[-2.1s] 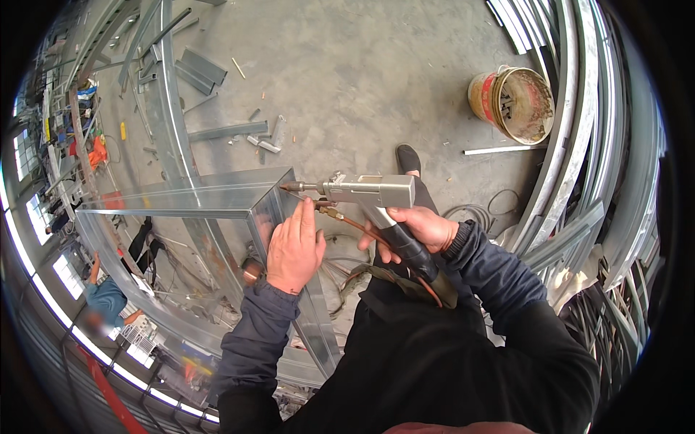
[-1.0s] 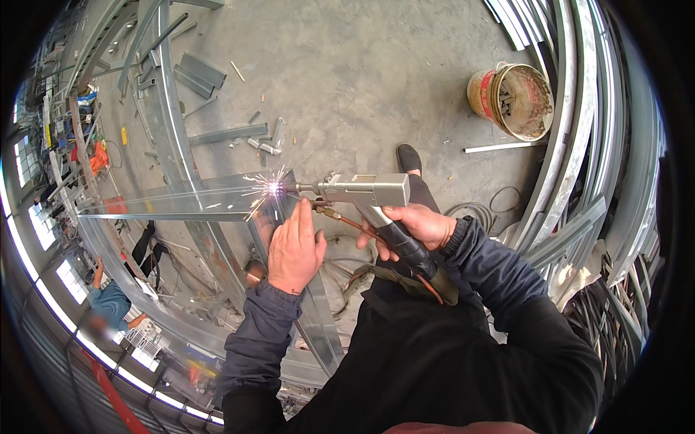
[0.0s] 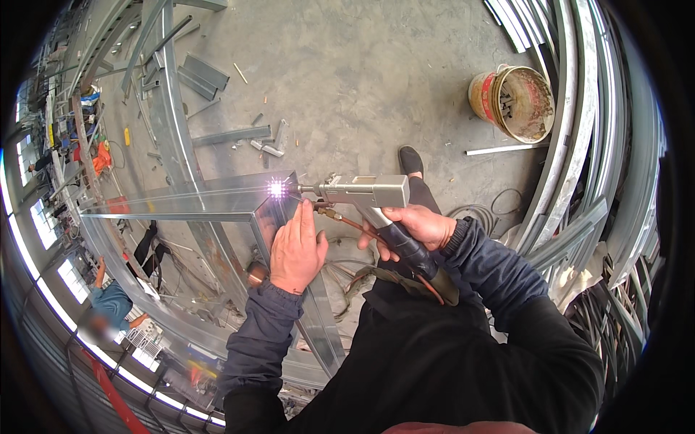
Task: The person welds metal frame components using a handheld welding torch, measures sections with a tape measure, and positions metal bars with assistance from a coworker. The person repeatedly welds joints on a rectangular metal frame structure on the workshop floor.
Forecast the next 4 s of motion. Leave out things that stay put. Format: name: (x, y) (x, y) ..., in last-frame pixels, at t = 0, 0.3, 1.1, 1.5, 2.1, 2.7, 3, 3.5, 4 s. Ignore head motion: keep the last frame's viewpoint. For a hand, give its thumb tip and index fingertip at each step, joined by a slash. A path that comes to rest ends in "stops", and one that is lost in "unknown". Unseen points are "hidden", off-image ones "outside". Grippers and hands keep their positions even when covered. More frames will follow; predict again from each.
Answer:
silver handheld laser welding gun: (365, 200) (365, 199) (365, 198) (454, 119) (389, 384) outside (361, 404) (390, 379) (386, 372)
left hand: (319, 235)/(305, 199) (319, 234)/(305, 199) (320, 235)/(307, 198) (406, 291)/(377, 247) (409, 352)/(387, 336) (400, 417)/(375, 413) (379, 392)/(372, 386) (384, 385)/(379, 373) (379, 377)/(380, 368)
right hand: (382, 206)/(365, 229) (381, 206)/(365, 229) (382, 203)/(362, 224) (476, 142)/(415, 134) (390, 433)/(318, 362) outside (376, 419)/(352, 414) (400, 382)/(381, 376) (401, 375)/(382, 369)

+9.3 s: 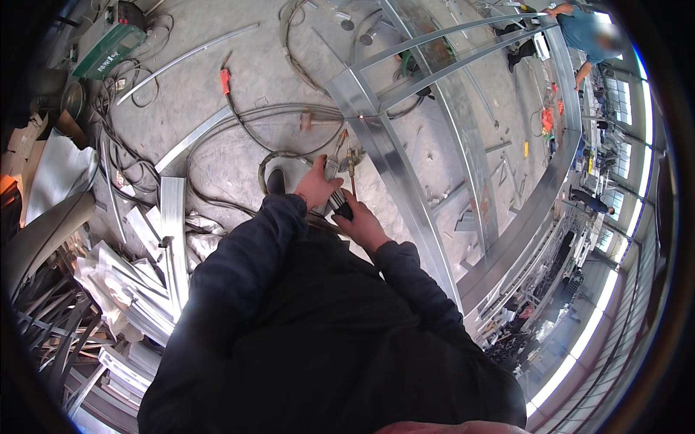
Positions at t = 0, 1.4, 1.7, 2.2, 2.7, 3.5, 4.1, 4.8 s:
silver handheld laser welding gun: (335, 184) (334, 176) (334, 175) (334, 175) (334, 175) (333, 176) (334, 175) (315, 189)
left hand: (341, 179)/(323, 156) (338, 165)/(325, 148) (337, 165)/(324, 148) (337, 165)/(325, 148) (337, 164)/(324, 146) (339, 165)/(326, 148) (337, 165)/(325, 147) (309, 183)/(303, 158)
right hand: (335, 220)/(345, 189) (332, 204)/(342, 182) (332, 204)/(342, 180) (332, 204)/(341, 180) (332, 204)/(342, 181) (331, 205)/(342, 181) (332, 204)/(341, 180) (332, 220)/(334, 196)

